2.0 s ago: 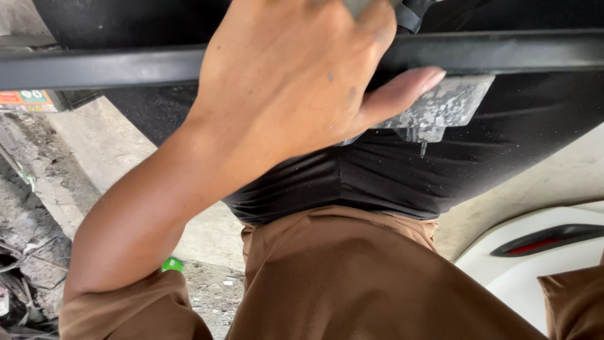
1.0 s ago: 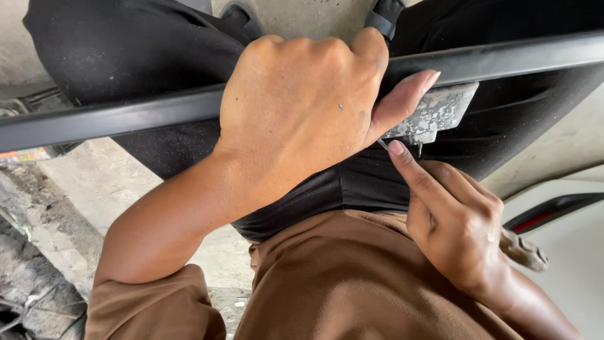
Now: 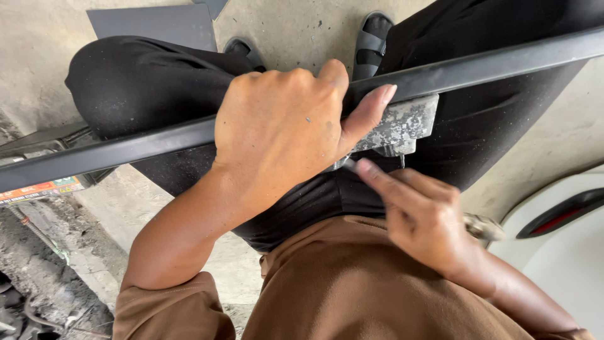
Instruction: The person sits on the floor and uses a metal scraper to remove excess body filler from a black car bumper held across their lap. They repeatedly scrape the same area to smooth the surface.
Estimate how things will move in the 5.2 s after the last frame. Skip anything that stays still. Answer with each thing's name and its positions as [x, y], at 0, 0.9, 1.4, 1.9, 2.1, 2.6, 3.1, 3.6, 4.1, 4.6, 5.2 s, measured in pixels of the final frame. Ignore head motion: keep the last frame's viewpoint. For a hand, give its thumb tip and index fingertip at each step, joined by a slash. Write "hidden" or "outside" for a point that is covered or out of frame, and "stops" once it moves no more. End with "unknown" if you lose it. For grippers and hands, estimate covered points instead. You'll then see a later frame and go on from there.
long black car trim bar with grey bracket: [363, 94] [366, 92] [371, 93] [371, 95] [371, 95] [361, 97] [352, 88] [354, 90] [361, 93] [357, 89] [352, 81]
metal scraper with worn brown handle: [422, 200] [475, 225] [479, 212] [482, 210] [481, 207] [472, 208] [491, 188] [488, 200] [468, 215] [422, 219] [404, 220]
left hand: [387, 94]/[313, 116] [387, 94]/[315, 121] [393, 96]/[320, 121] [394, 95]/[319, 122] [392, 96]/[318, 125] [383, 95]/[309, 123] [376, 85]/[304, 109] [376, 88]/[304, 112] [382, 93]/[310, 119] [380, 85]/[307, 113] [375, 76]/[299, 104]
right hand: [394, 189]/[366, 160] [414, 207]/[378, 152] [429, 201]/[385, 159] [430, 200]/[386, 158] [423, 196]/[377, 150] [419, 199]/[375, 158] [405, 185]/[359, 145] [406, 195]/[362, 146] [398, 202]/[359, 153] [376, 193]/[351, 151] [366, 186]/[358, 147]

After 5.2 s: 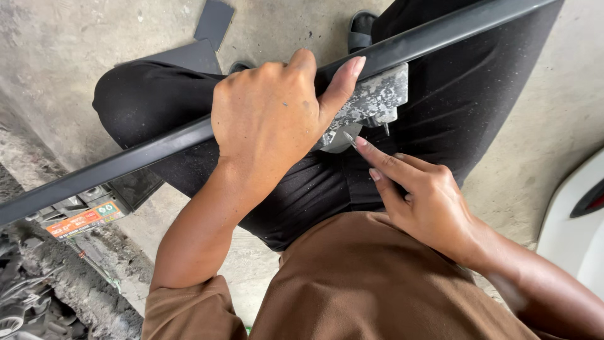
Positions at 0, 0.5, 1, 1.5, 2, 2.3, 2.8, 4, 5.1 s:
long black car trim bar with grey bracket: [340, 74] [346, 76] [359, 77] [352, 73] [357, 75] [353, 75] [343, 68] [350, 71] [337, 22]
metal scraper with worn brown handle: [420, 203] [424, 216] [426, 226] [424, 220] [415, 223] [414, 220] [393, 215] [450, 217] [597, 5]
left hand: [360, 64]/[295, 104] [373, 65]/[304, 104] [390, 68]/[318, 109] [381, 61]/[312, 100] [384, 67]/[313, 109] [380, 64]/[313, 104] [363, 55]/[302, 96] [376, 60]/[308, 107] [337, 186]/[384, 153]
right hand: [377, 175]/[362, 137] [380, 191]/[358, 145] [385, 196]/[360, 147] [381, 187]/[364, 146] [378, 199]/[353, 155] [369, 188]/[352, 151] [361, 179]/[342, 146] [425, 195]/[410, 154] outside

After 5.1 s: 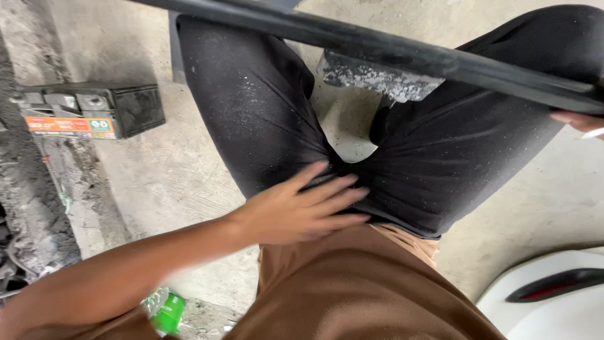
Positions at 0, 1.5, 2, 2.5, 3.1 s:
long black car trim bar with grey bracket: [382, 50] [373, 89] [422, 65] [386, 65] [358, 65]
metal scraper with worn brown handle: [595, 133] outside hidden hidden outside
left hand: [332, 192]/[389, 179] [260, 100]/[206, 90] [315, 93]/[252, 66] [344, 204]/[336, 186] [385, 185]/[408, 141]
right hand: [554, 89]/[573, 83] [537, 112]/[580, 79] unknown

